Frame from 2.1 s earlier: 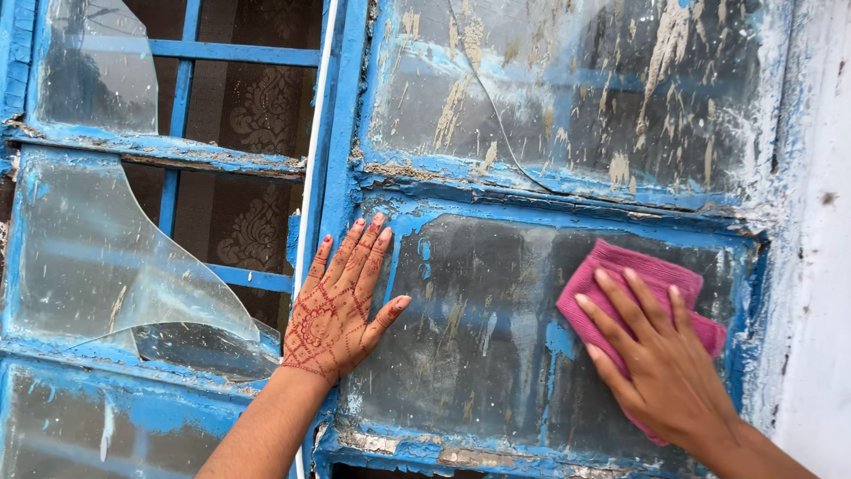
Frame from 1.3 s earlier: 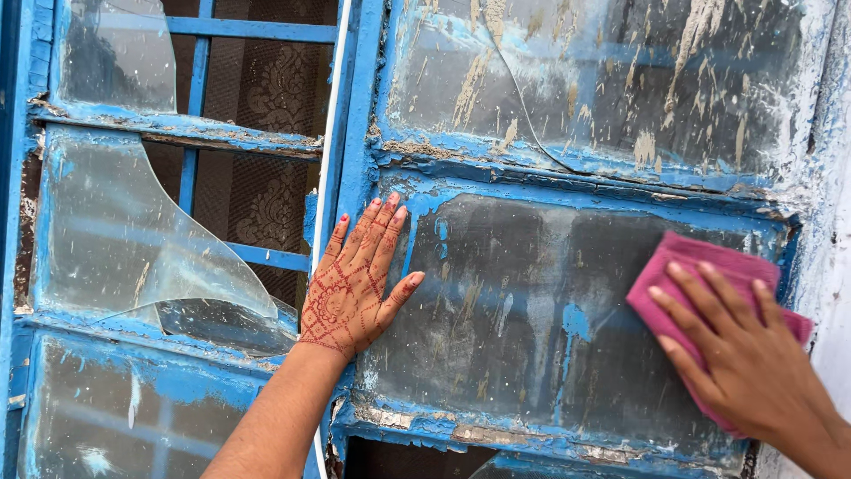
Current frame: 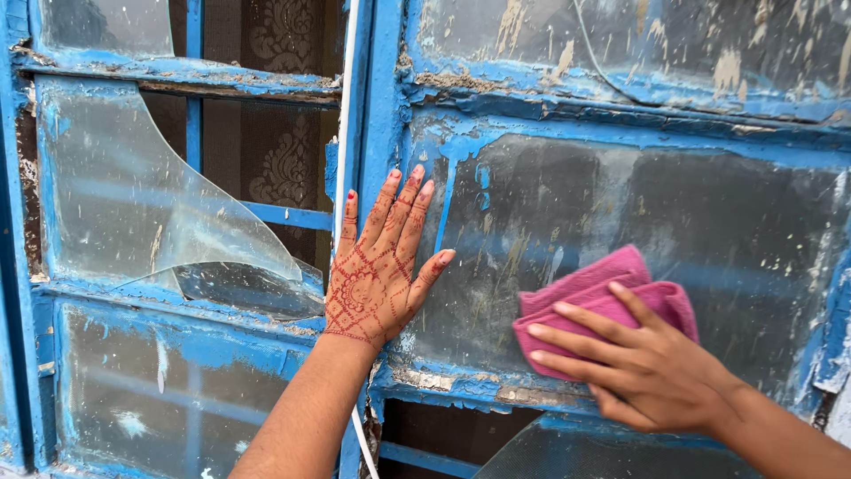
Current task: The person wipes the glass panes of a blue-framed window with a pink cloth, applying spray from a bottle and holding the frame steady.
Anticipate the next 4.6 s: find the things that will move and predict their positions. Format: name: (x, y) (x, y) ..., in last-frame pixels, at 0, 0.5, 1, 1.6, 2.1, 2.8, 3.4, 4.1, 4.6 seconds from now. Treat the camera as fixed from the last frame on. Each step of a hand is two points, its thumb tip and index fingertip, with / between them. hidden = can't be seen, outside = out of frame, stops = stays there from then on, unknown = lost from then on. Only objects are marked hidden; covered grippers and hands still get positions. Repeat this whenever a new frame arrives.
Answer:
pink cloth: (605, 317) (666, 322) (580, 224) (563, 304) (776, 275) (748, 196) (692, 325) (600, 322) (589, 244)
left hand: (452, 254)/(429, 183) (448, 247)/(430, 182) (452, 255)/(428, 186) (449, 257)/(425, 189) (451, 255)/(426, 188) (518, 258)/(522, 182) (505, 267)/(520, 192) (491, 265)/(504, 197) (489, 257)/(495, 189)
right hand: (596, 386)/(538, 355) (654, 399)/(600, 357) (510, 258)/(520, 194) (547, 370)/(527, 306) (700, 313)/(743, 266) (697, 255)/(706, 193) (671, 390)/(654, 330) (579, 384)/(553, 329) (536, 298)/(542, 236)

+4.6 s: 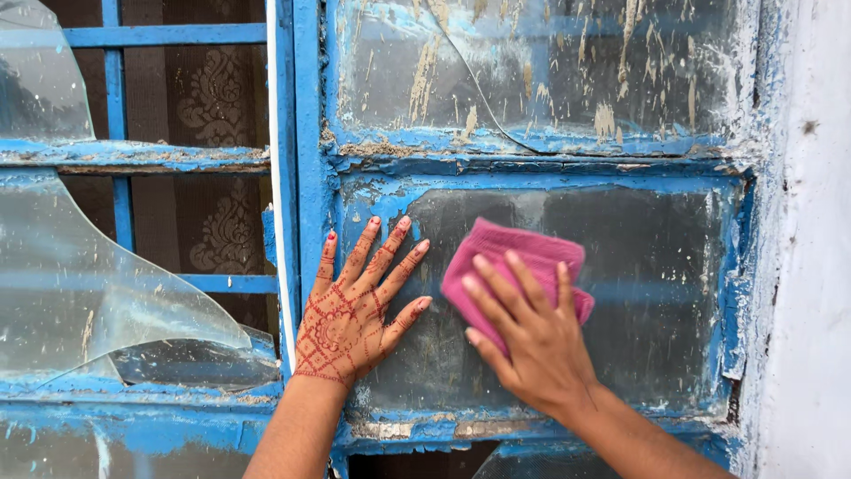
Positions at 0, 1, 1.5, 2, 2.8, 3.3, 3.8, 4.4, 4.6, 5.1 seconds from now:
pink cloth: (516, 279) (484, 324) (434, 343) (456, 264) (532, 329) (635, 212) (603, 299) (601, 355) (643, 215) (558, 357)
left hand: (428, 303)/(425, 240) (399, 285)/(390, 224) (395, 286)/(358, 221) (400, 287)/(363, 223) (397, 289)/(370, 231) (440, 322)/(418, 251) (441, 330)/(417, 256) (435, 332)/(420, 259) (424, 334)/(420, 264) (421, 338)/(416, 268)
right hand: (477, 335)/(474, 277) (513, 391)/(455, 382) (394, 406)/(371, 355) (419, 312)/(401, 264) (516, 394)/(486, 345) (619, 261)/(588, 214) (628, 347)/(567, 340) (631, 395)/(569, 390) (629, 273)/(599, 231) (559, 413)/(521, 374)

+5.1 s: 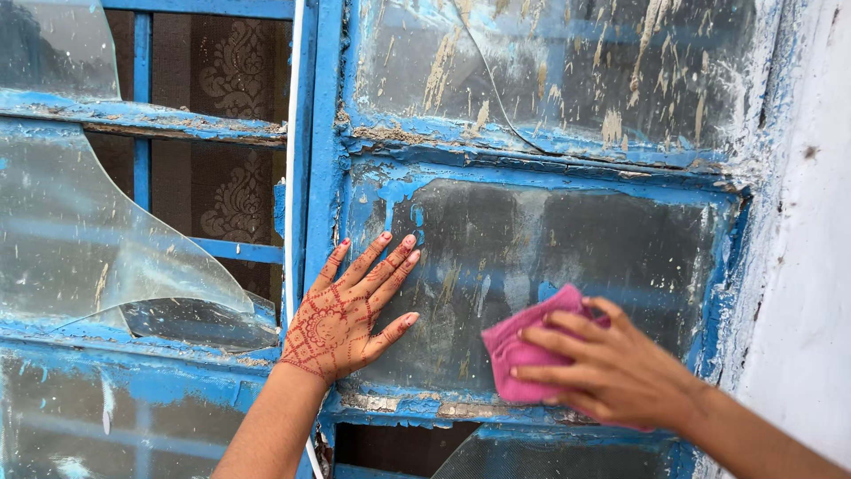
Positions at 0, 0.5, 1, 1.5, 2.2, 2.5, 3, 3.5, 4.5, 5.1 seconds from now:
pink cloth: (548, 349) (486, 343) (458, 240) (473, 241) (568, 226) (507, 343) (637, 230) (633, 254) (535, 338) (597, 242)
left hand: (417, 319)/(418, 251) (417, 325)/(410, 247) (416, 326)/(400, 247) (418, 330)/(400, 248) (417, 322)/(416, 255) (416, 320)/(415, 252) (475, 282)/(470, 224) (468, 280)/(465, 224) (464, 280)/(462, 227) (434, 313)/(444, 250)
right hand: (544, 402)/(511, 362) (470, 396)/(448, 353) (416, 285)/(411, 233) (466, 300)/(438, 257) (537, 273)/(528, 222) (483, 387)/(472, 338) (591, 267)/(610, 216) (610, 296)/(600, 241) (504, 379)/(496, 332) (553, 285)/(565, 236)

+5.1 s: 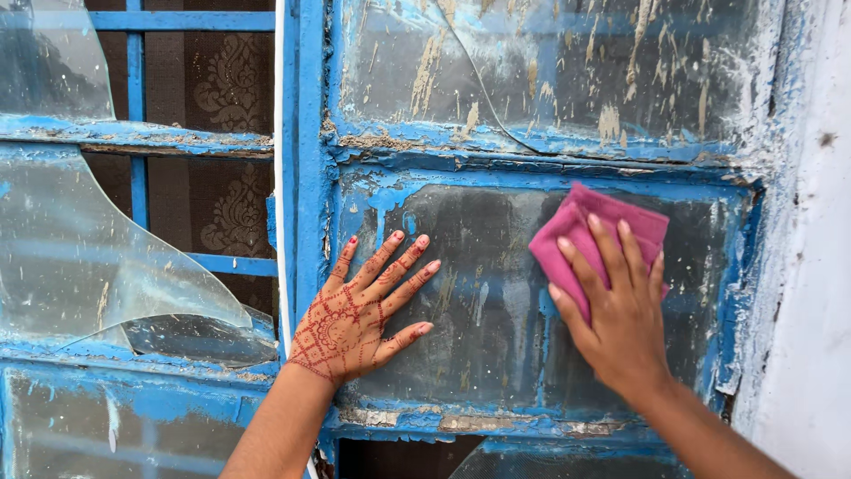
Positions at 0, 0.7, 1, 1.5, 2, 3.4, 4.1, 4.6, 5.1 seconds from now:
pink cloth: (598, 249) (509, 236) (436, 349) (433, 268) (420, 356) (602, 281) (590, 248) (609, 328) (688, 294)
left hand: (431, 328)/(439, 262) (426, 331)/(431, 260) (421, 322)/(406, 242) (416, 315)/(389, 231) (415, 316)/(385, 233) (414, 333)/(409, 264) (474, 334)/(477, 271) stops
right hand: (554, 295)/(565, 244) (463, 274)/(473, 222) (413, 414)/(389, 368) (392, 322)/(381, 269) (438, 419)/(384, 406) (570, 317)/(569, 260) (560, 278)/(556, 227) (567, 367)/(573, 317) (644, 306)/(660, 264)

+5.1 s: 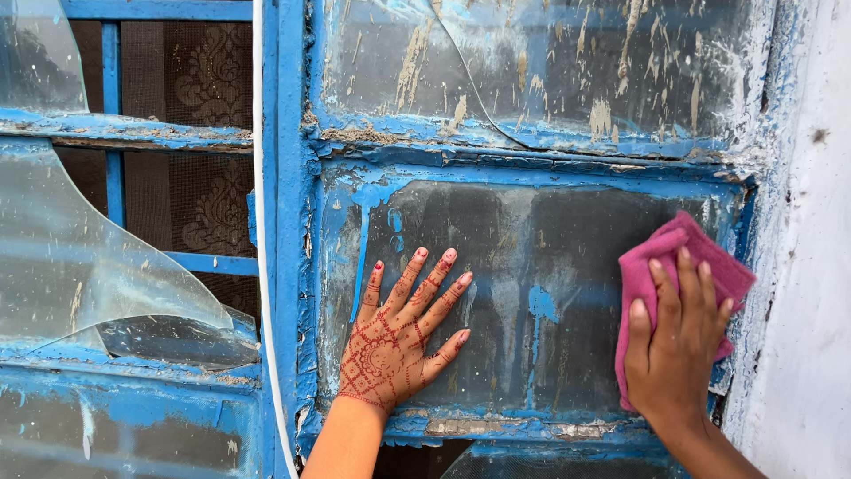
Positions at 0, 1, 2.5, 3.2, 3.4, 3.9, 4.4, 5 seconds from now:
pink cloth: (681, 295) (561, 344) (586, 375) (505, 357) (549, 246) (483, 358) (458, 324) (493, 295)
left hand: (466, 335)/(469, 274) (470, 338)/(469, 274) (469, 369)/(466, 282) (430, 425)/(424, 289) (425, 441)/(398, 298) (425, 426)/(392, 305) (423, 420)/(377, 302) (422, 423)/(409, 320)
right hand: (636, 308)/(652, 265) (534, 396)/(513, 352) (572, 437)/(550, 379) (493, 412)/(468, 360) (509, 290)/(506, 231) (481, 416)/(449, 370) (427, 376)/(409, 322) (459, 331)/(449, 280)

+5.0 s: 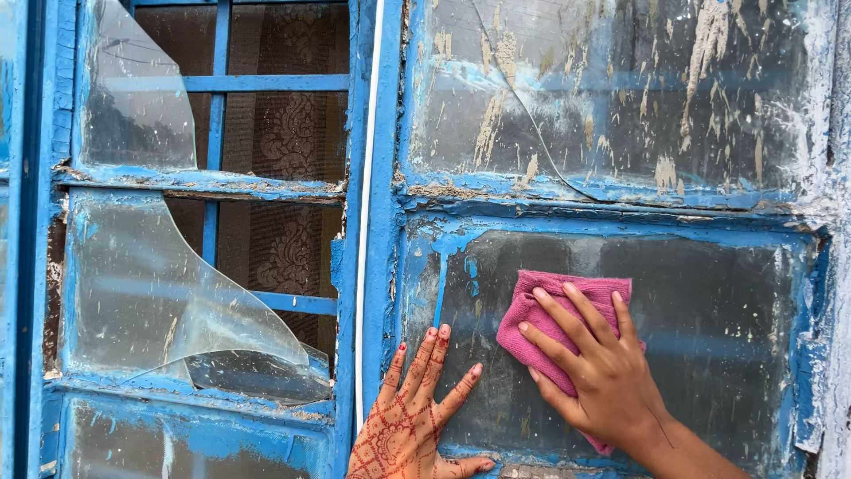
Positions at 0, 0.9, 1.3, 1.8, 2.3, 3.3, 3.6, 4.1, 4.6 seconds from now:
pink cloth: (565, 339) (537, 332) (505, 347) (588, 419) outside outside outside outside outside
left hand: (494, 467)/(480, 361) (494, 463)/(451, 346) (491, 465)/(443, 345) (493, 462)/(452, 337) outside/(391, 462) outside outside outside outside
right hand: (531, 374)/(521, 323) (521, 373)/(495, 326) (474, 397)/(453, 339) (589, 470)/(545, 425) outside outside outside outside outside

